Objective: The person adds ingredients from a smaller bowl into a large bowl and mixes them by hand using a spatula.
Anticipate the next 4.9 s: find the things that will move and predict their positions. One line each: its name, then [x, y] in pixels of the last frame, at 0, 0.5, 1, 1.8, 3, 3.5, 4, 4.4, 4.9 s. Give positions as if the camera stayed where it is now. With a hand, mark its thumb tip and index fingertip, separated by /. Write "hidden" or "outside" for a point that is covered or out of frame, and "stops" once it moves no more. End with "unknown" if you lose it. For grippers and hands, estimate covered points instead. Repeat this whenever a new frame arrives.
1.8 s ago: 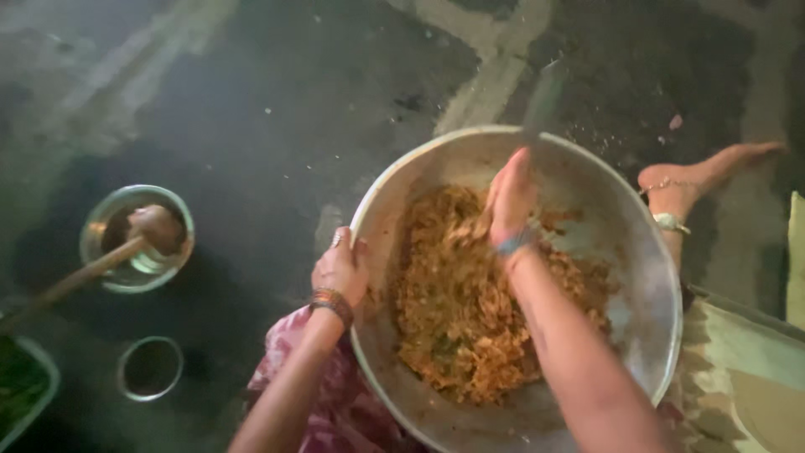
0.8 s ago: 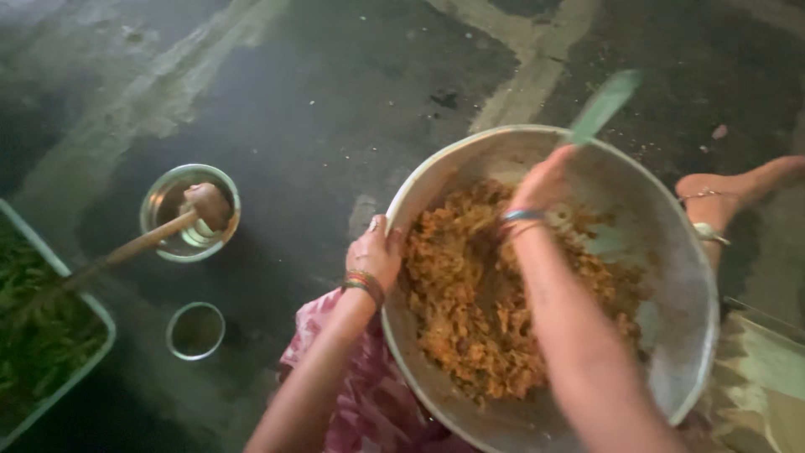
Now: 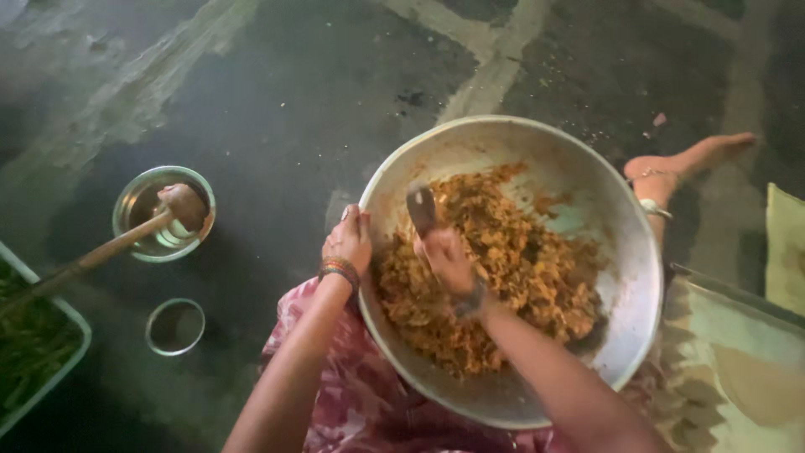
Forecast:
large aluminium bowl: [509, 271] [504, 267] [511, 276] [494, 266] [497, 266] [501, 273] [497, 266] [501, 264] [506, 265]
steel spatula: [434, 245] [523, 308] [529, 177] [569, 281] [550, 268] [582, 128] [491, 235] [604, 256] [510, 156]
left hand: [364, 212]/[360, 216] [360, 218]/[357, 212] [358, 234]/[350, 223] [358, 233]/[348, 222] [358, 253]/[346, 240] [353, 268]/[343, 255] [356, 252]/[350, 241] [360, 249]/[351, 239] [356, 261]/[342, 247]
right hand: [424, 239]/[422, 255] [531, 279]/[512, 312] [567, 158]/[534, 175] [590, 279]/[544, 309] [577, 260]/[542, 288] [613, 100]/[583, 131] [500, 208]/[483, 238] [658, 236]/[603, 268] [532, 145]/[506, 172]

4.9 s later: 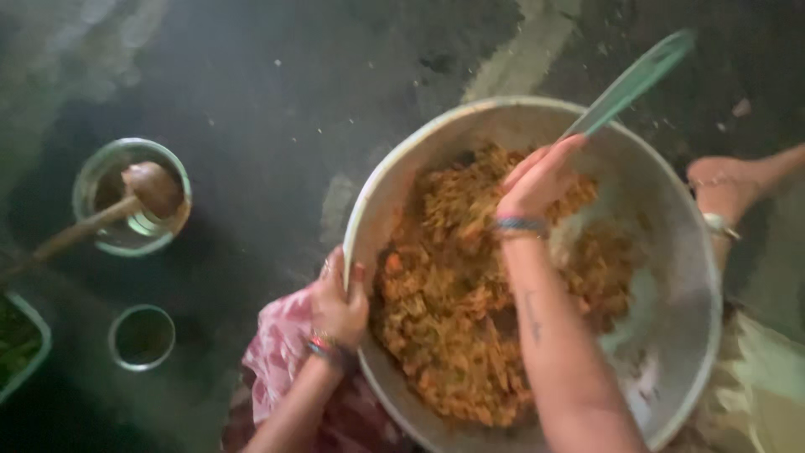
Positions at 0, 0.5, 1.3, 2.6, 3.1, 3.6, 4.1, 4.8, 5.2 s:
large aluminium bowl: [532, 283] [528, 286] [529, 279] [531, 287] [521, 282] [524, 281] [537, 263] [543, 265] [547, 274]
steel spatula: [553, 148] [579, 136] [545, 288] [574, 243] [584, 237] [709, 174] [675, 337] [530, 241] [698, 199]
left hand: [357, 261]/[342, 243] [357, 265]/[349, 247] [363, 247]/[354, 231] [351, 238]/[358, 225] [363, 234]/[352, 221] [364, 238]/[348, 224] [379, 216]/[370, 201] [380, 211]/[382, 196] [392, 216]/[385, 202]
right hand: [584, 139]/[546, 168] [597, 131]/[562, 153] [572, 280]/[531, 305] [583, 264]/[521, 273] [643, 225]/[582, 245] [736, 152]/[682, 184] [716, 336]/[642, 343] [567, 254]/[520, 265] [783, 161]/[748, 204]

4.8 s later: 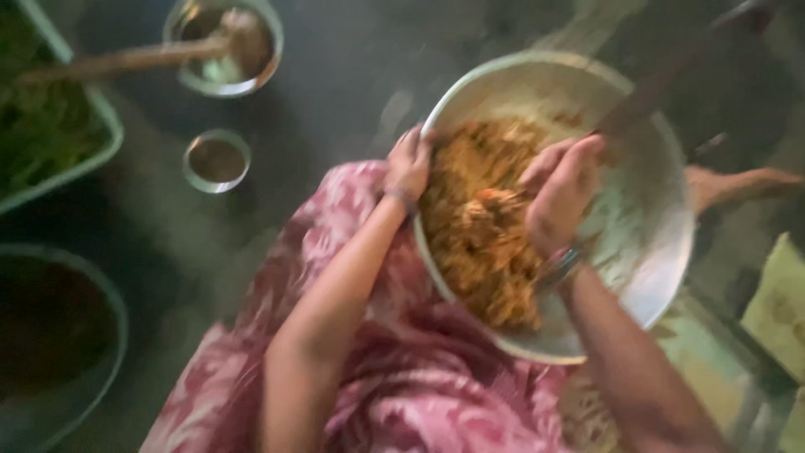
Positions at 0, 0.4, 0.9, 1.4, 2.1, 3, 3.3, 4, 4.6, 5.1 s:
large aluminium bowl: [553, 208] [557, 213] [550, 212] [547, 211] [546, 219] [540, 216] [532, 220] [543, 226] stops
steel spatula: [585, 145] [677, 186] [626, 269] [545, 137] [622, 264] [591, 129] [666, 276] [481, 90] [540, 109] [684, 208]
left hand: [429, 131]/[428, 123] [437, 138]/[430, 129] [426, 146]/[418, 136] [417, 140]/[412, 132] [412, 147]/[409, 139] [399, 137]/[411, 134] [397, 146]/[400, 140] [389, 138]/[410, 137] [384, 139]/[411, 137] [391, 147]/[409, 144]
right hand: [616, 152]/[567, 169] [746, 164]/[713, 194] [648, 260]/[613, 277] [551, 136]/[523, 152] [652, 262]/[606, 264] [593, 114]/[549, 138] [698, 255]/[653, 271] [488, 38]/[479, 92] [564, 83]/[531, 122] [758, 197]/[698, 214]

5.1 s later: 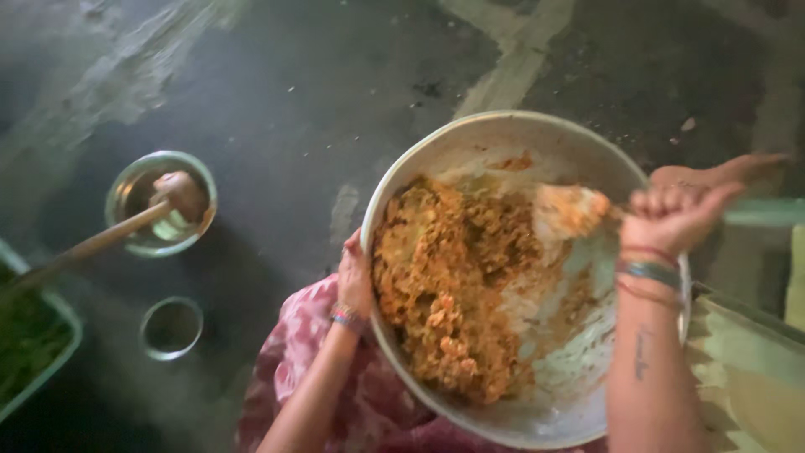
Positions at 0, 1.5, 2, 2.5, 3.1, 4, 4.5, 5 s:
large aluminium bowl: [525, 279] [501, 276] [498, 271] [499, 279] [505, 289] [522, 291] [510, 283] [520, 276]
steel spatula: [673, 214] [622, 280] [649, 319] [655, 276] [579, 211] [574, 168] [330, 275] [526, 216]
left hand: [350, 242]/[373, 226] [354, 235]/[354, 222] [351, 239]/[349, 226] [346, 247]/[343, 233] [339, 255]/[338, 240] [346, 260]/[345, 246] [342, 235]/[356, 233] [352, 228]/[361, 217]
right hand: [747, 187]/[691, 216] [613, 259]/[599, 289] [645, 286]/[631, 319] [637, 249]/[622, 269] [581, 186]/[564, 215] [566, 137]/[553, 169] [346, 241]/[348, 247] [523, 199]/[512, 220]

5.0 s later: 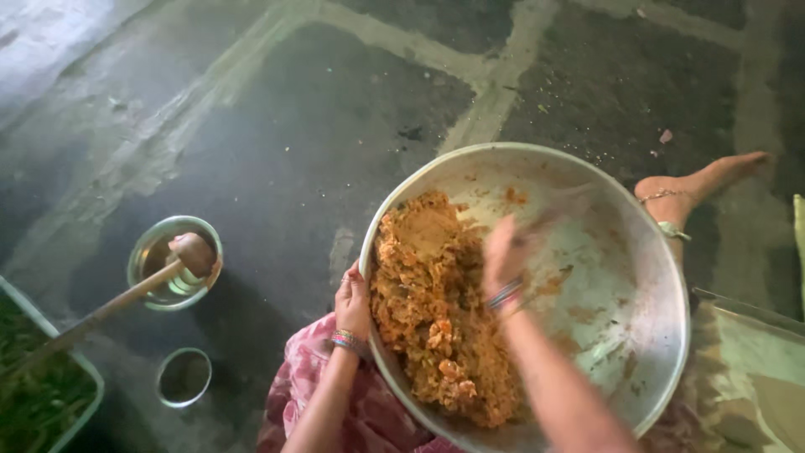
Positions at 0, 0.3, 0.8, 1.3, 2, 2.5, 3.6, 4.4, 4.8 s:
large aluminium bowl: [525, 299] [512, 300] [514, 303] [507, 303] [503, 290] [532, 305] stops
steel spatula: [516, 239] [425, 338] [423, 294] [446, 312] [424, 327] [424, 372] [424, 378] [429, 372] [456, 385]
left hand: [354, 268]/[363, 257] [351, 272]/[364, 261] [346, 275]/[357, 267] [344, 273]/[353, 264] [349, 253]/[356, 242] [322, 394]/[340, 351] outside/[367, 448] [407, 431]/[389, 431] [419, 452]/[401, 441]
right hand: [510, 224]/[503, 244] [425, 288]/[423, 304] [436, 261]/[434, 266] [458, 289]/[462, 292] [431, 305]/[434, 340] [389, 362]/[416, 368] [512, 309]/[488, 272] [497, 302]/[507, 268] [593, 254]/[535, 228]

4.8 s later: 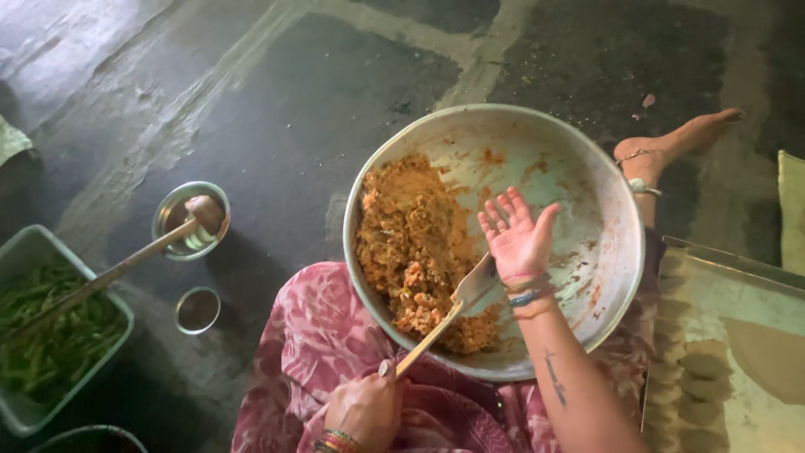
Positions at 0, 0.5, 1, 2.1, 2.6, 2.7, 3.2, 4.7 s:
steel spatula: [438, 327] [428, 324] [434, 340] [435, 351] [421, 342] [417, 342] [420, 344] outside
left hand: [402, 382]/[388, 375] [394, 373]/[389, 358] [400, 383]/[395, 363] [386, 403]/[377, 380] [388, 393]/[379, 365] [383, 397]/[373, 373] [374, 397]/[366, 379] outside
right hand: [561, 204]/[512, 187] [613, 230]/[569, 194] [420, 390]/[412, 339] [477, 348]/[494, 252] [445, 367]/[430, 308] [456, 352]/[442, 308] [471, 343]/[500, 259] [496, 281]/[502, 278]

